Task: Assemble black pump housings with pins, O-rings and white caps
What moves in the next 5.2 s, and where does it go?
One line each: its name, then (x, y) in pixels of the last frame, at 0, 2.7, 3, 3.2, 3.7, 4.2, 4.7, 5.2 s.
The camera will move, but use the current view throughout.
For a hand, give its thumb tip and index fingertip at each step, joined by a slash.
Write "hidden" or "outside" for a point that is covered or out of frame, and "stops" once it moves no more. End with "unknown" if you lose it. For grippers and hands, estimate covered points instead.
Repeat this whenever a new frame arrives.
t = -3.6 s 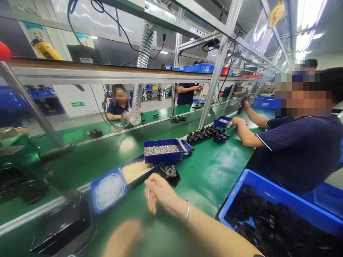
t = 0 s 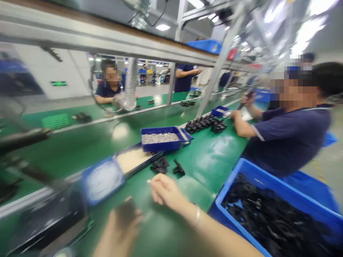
black pump body with white rotor: (64, 253) hidden (128, 227) (127, 224) (121, 225) (111, 231) (109, 235) (111, 244)
black pump cover with spout: (126, 213) hidden (139, 192) (137, 188) (130, 202) (134, 208) (136, 205) (133, 202)
small metal pin: (150, 182) hidden (138, 207) (132, 201) hidden hidden hidden hidden
right hand: (136, 186)/(137, 190) (128, 206)/(134, 203) (125, 191)/(127, 190) (119, 187)/(124, 188) (101, 221)/(109, 212) (104, 236)/(110, 226) (106, 234)/(119, 229) (101, 243)/(114, 230)

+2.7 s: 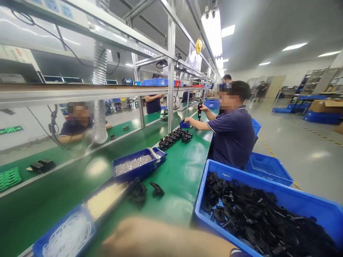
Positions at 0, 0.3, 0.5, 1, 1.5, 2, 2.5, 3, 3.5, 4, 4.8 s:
black pump cover with spout: hidden (108, 230) (102, 228) outside outside outside outside outside outside outside (110, 249)
small metal pin: hidden (111, 247) (105, 242) hidden hidden hidden hidden hidden hidden hidden hidden
right hand: (97, 251)/(107, 243) (93, 233)/(100, 231) (89, 231)/(96, 231) outside outside outside outside unknown

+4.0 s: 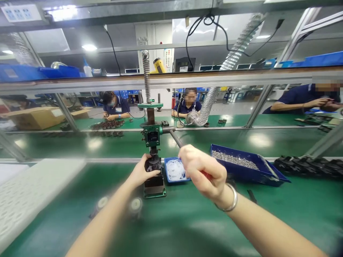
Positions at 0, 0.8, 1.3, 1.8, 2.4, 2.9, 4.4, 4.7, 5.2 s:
black pump body with white rotor: (153, 168) (197, 220) (198, 220) (200, 219) (202, 220) (205, 221) (200, 224) stops
black pump cover with spout: (154, 162) (199, 213) (200, 213) (201, 213) (202, 213) (203, 214) (199, 213) stops
press lever with red knob: (178, 141) (163, 99) stops
left hand: (145, 173)/(139, 161) (184, 218)/(186, 209) unknown
right hand: (180, 171)/(178, 182) (206, 158)/(207, 157) (207, 158)/(208, 158) (209, 150)/(211, 154) (189, 191)/(187, 196) (185, 198)/(185, 200) (196, 218)/(190, 213) (196, 224)/(192, 205) (197, 224)/(190, 213)

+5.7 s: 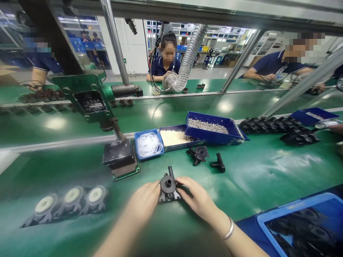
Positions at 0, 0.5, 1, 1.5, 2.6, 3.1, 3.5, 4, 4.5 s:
black pump body with white rotor: (169, 192) (170, 194) (171, 191) (172, 192) (172, 194) (169, 190) (165, 191) (162, 190) (165, 191)
left hand: (141, 195)/(148, 190) (143, 193)/(151, 188) (151, 192)/(155, 184) (146, 182)/(145, 171) (151, 178)/(158, 176) (153, 198)/(156, 174) (156, 205)/(157, 177) stops
right hand: (167, 192)/(161, 181) (191, 123)/(190, 123) (185, 121)/(187, 123) (169, 142)/(170, 147) (171, 171)/(171, 173) (166, 190)/(161, 186) (162, 201)/(151, 193) (162, 202)/(153, 194) (167, 205)/(159, 200)

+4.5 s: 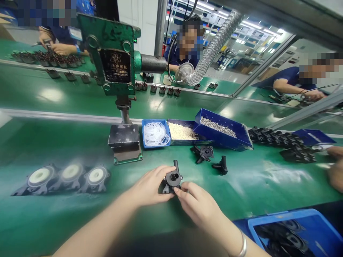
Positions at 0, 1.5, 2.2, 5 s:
left hand: (157, 197)/(163, 171) (158, 199)/(162, 170) (159, 200)/(158, 167) (170, 137)/(165, 137)
right hand: (169, 199)/(161, 193) (171, 199)/(162, 190) (163, 203)/(169, 181) (221, 130)/(221, 129)

